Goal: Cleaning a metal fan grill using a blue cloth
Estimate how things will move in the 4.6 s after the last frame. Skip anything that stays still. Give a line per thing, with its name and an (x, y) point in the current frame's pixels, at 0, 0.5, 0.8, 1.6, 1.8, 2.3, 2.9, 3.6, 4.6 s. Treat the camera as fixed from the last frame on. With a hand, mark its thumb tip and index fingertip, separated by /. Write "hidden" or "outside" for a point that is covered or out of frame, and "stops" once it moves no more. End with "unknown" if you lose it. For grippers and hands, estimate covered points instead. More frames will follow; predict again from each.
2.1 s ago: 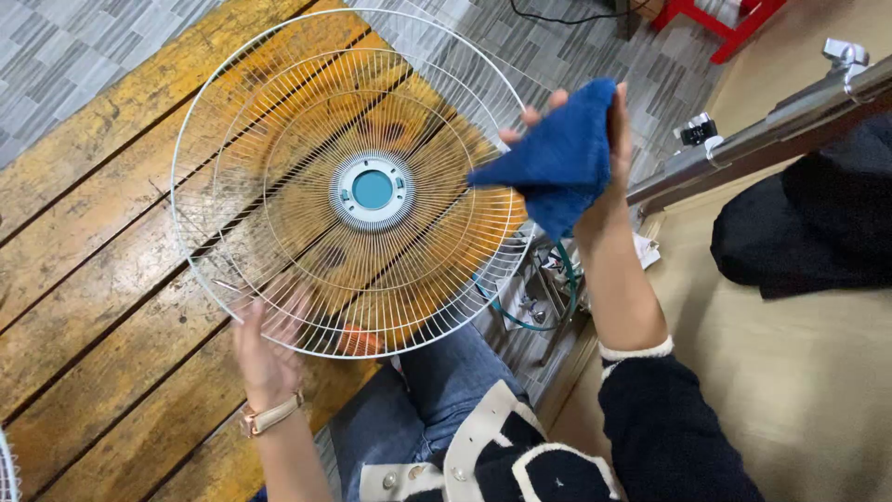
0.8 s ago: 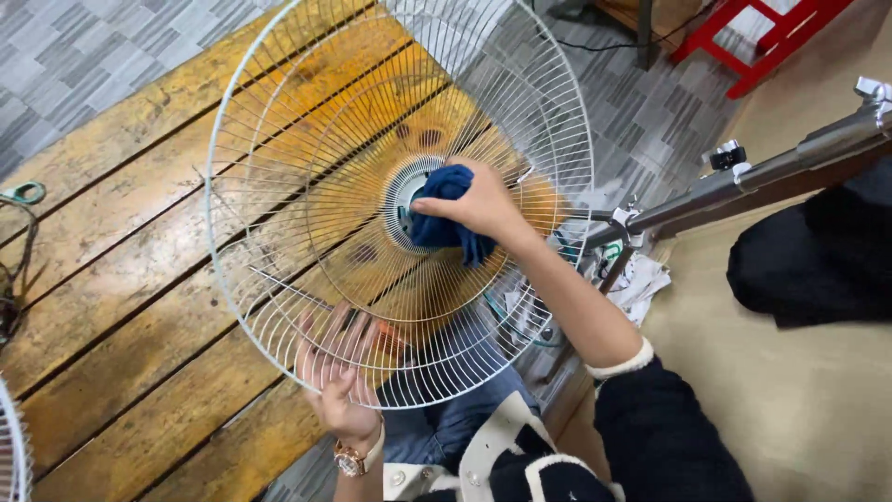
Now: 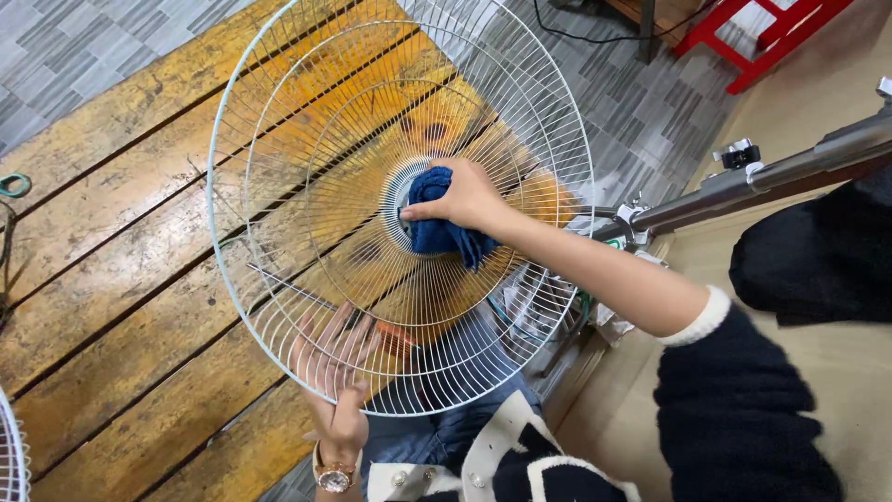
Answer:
white wire fan grill: (421, 206) (413, 210) (408, 212) (407, 219) (409, 210) (420, 213) (298, 130) stops
blue cloth: (443, 220) (438, 225) (432, 224) (427, 225) (431, 220) (617, 254) (637, 362) (669, 439) (593, 418)
left hand: (361, 386)/(306, 333) (366, 383)/(311, 330) (361, 376)/(309, 327) (359, 375)/(311, 329) (345, 361)/(296, 318) (326, 356)/(287, 320) (216, 262)/(195, 236) (409, 299)/(420, 283) (533, 307)/(524, 318)
right hand: (403, 218)/(426, 174) (391, 221)/(426, 200) (382, 221)/(423, 194) (379, 230)/(420, 199) (374, 210)/(423, 190) (592, 230)/(585, 216) (731, 299)/(620, 345) (739, 409)/(659, 470) (575, 378)/(558, 420)

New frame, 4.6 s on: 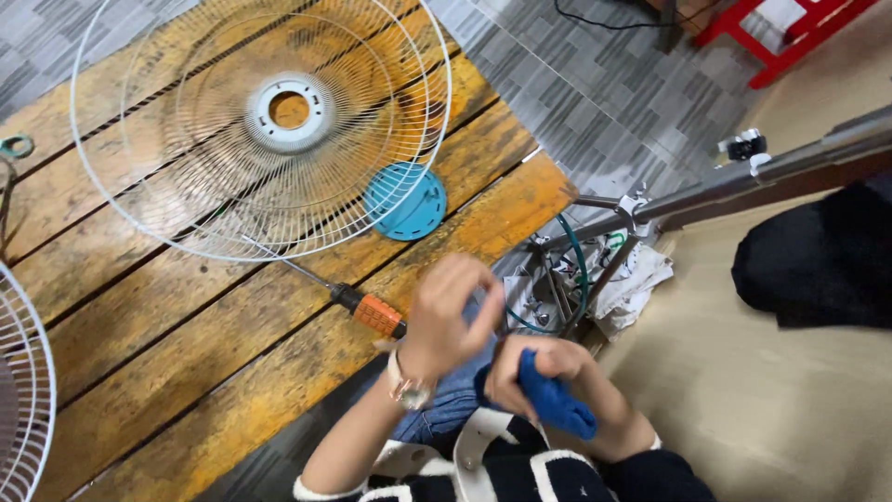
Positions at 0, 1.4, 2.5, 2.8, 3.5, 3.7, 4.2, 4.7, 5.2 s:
blue cloth: (551, 396) (602, 287) (551, 237) (444, 302) (543, 247) (532, 287) (612, 266) (461, 284) (450, 281)
round teal fan cap: (404, 201) (460, 270) (447, 317) (440, 276) (534, 285) (522, 260) (477, 290) (479, 293) (481, 296)
left hand: (500, 283)/(492, 294) (411, 271)/(485, 228) (409, 359)/(411, 351) (425, 285)/(434, 236) (526, 330)/(527, 256) (497, 297)/(522, 229) (399, 266)/(451, 225) (423, 283)/(437, 258) (412, 281)/(423, 253)
right hand: (533, 355)/(518, 396) (713, 311)/(608, 218) (568, 201)/(525, 205) (426, 335)/(454, 219) (561, 251)/(531, 242) (505, 284)/(552, 219) (646, 224)/(609, 188) (672, 281)/(611, 202) (639, 334)/(568, 241)

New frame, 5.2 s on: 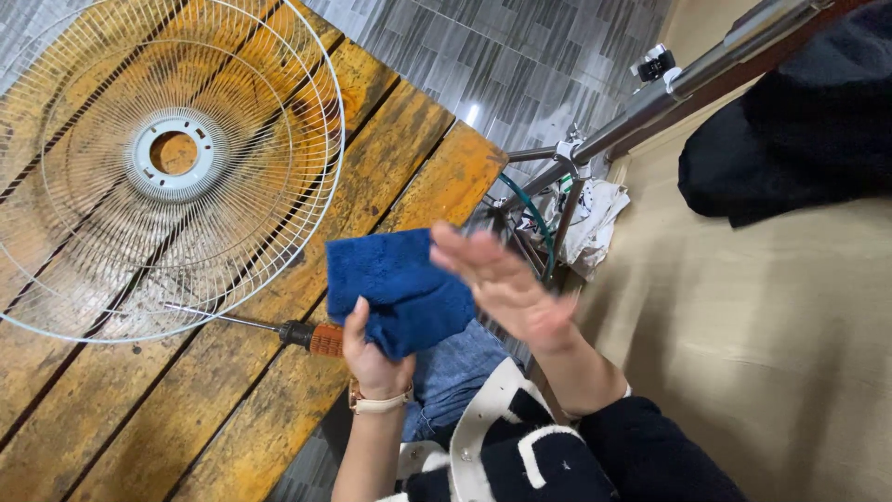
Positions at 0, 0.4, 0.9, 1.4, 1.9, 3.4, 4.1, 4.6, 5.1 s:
blue cloth: (399, 289) (428, 253) (418, 208) (447, 240) (415, 281) (461, 248) (451, 282) (518, 227) (404, 342)
round teal fan cap: (423, 304) (425, 306) (416, 290) (406, 292) hidden (409, 274) (388, 287) (391, 285) (383, 295)
left hand: (358, 301)/(363, 268) (418, 332)/(404, 263) (409, 304)/(402, 255) (372, 311)/(366, 271) (413, 308)/(424, 309) (366, 263)/(326, 233) (336, 285)/(374, 224) (335, 292)/(371, 220) (327, 301)/(367, 232)
right hand: (578, 307)/(483, 233) (427, 235)/(396, 241) (404, 205)/(400, 228) (420, 252)/(437, 219) (433, 319)/(409, 229) (444, 256)/(450, 258) (460, 290)/(448, 249) (496, 245)/(544, 225) (424, 397)/(378, 339)

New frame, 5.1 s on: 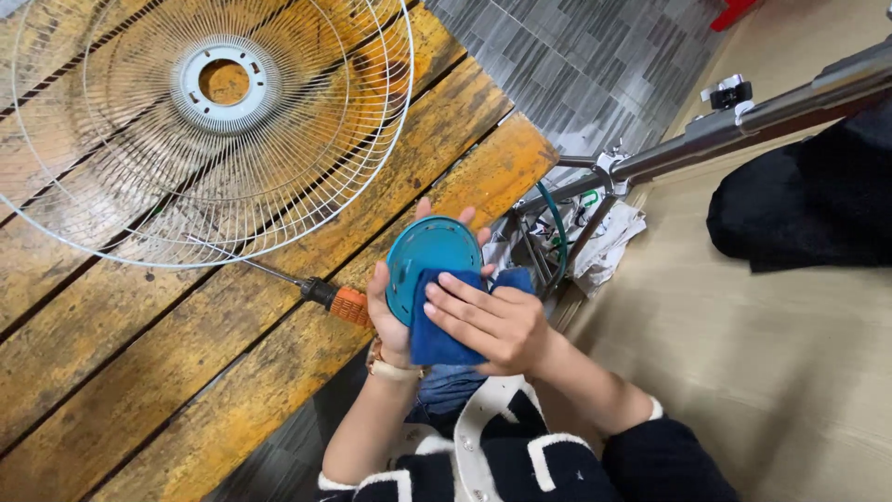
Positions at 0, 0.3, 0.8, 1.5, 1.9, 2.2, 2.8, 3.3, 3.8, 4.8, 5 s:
blue cloth: (453, 318) (479, 280) (457, 339) (456, 346) (447, 350) (488, 327) (481, 314) (460, 362) (474, 374) (601, 345) (598, 348)
round teal fan cap: (433, 268) (440, 277) (449, 276) (449, 279) (432, 276) (420, 284) (411, 292) (415, 288) (439, 297) (416, 291) (413, 296)
left hand: (380, 262)/(426, 201) (411, 274)/(436, 209) (403, 262)/(449, 215) (390, 268)/(441, 216) (375, 277)/(414, 212) (368, 302)/(403, 214) (368, 317)/(393, 222) (367, 309)/(400, 219) (372, 317)/(432, 239) (354, 281)/(414, 228) (351, 285)/(409, 229)
right hand: (469, 377)/(423, 311) (466, 303)/(455, 259) (474, 392)/(420, 335) (479, 403)/(425, 343) (464, 398)/(422, 339) (481, 370)/(458, 321) (467, 354)/(457, 307) (462, 408)/(438, 358) (504, 420)/(456, 346) (616, 300)/(559, 269) (623, 308)/(557, 282)

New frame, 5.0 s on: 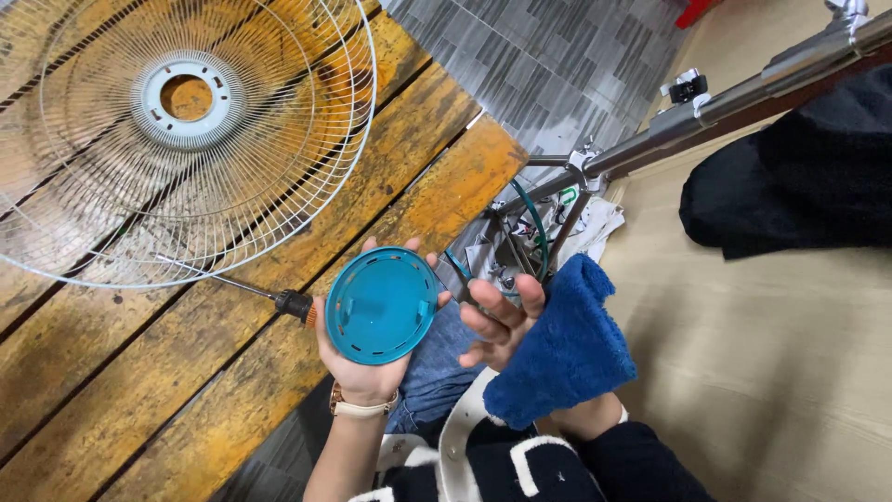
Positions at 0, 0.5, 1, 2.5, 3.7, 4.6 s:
blue cloth: (564, 346) (567, 364) (544, 358) (485, 323) (545, 320) (493, 347)
round teal fan cap: (381, 305) (386, 306) (394, 313) (430, 345) (420, 335) (434, 344)
left hand: (316, 298)/(374, 239) (325, 300)/(379, 241) (320, 330)/(390, 250) (413, 327)/(458, 287) (366, 363)/(440, 264) (427, 346)/(460, 296)
right hand: (587, 305)/(521, 283) (583, 306)/(492, 274) (575, 379)/(506, 343) (470, 330)/(453, 327) (499, 313)/(526, 298) (469, 376)/(474, 369)

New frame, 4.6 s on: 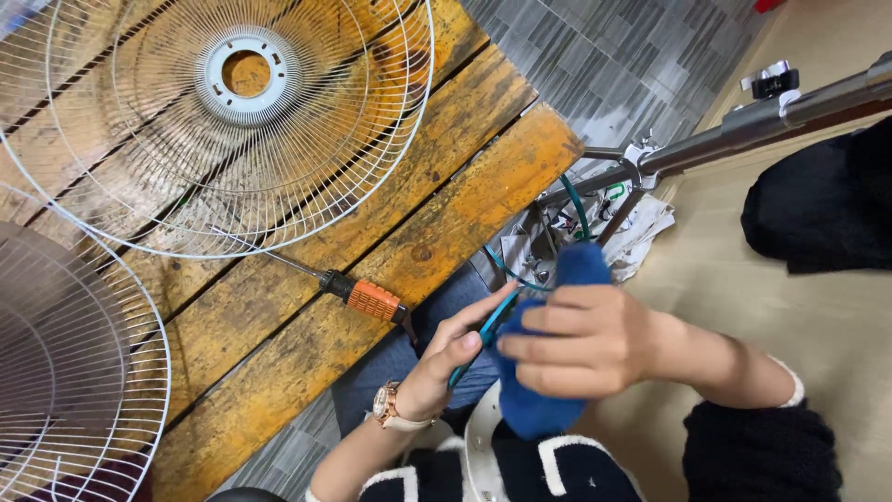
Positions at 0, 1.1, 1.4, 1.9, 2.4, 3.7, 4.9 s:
blue cloth: (551, 349) (506, 356) (528, 348) (584, 324) (501, 339) (420, 329) (431, 362)
round teal fan cap: (482, 337) (458, 360) (468, 361) (469, 348) (452, 352) (394, 343) (357, 340)
left hand: (478, 340)/(511, 290) (478, 364)/(472, 364) (473, 364)/(480, 350) (464, 350)/(471, 352) (449, 364)/(458, 352) (350, 351)/(386, 269) (314, 378)/(330, 279)
right hand: (525, 376)/(527, 369) (504, 350)/(479, 345) (517, 343)/(492, 333) (555, 324)/(556, 291) (485, 346)/(475, 321) (409, 335)/(406, 293) (432, 367)/(407, 334)

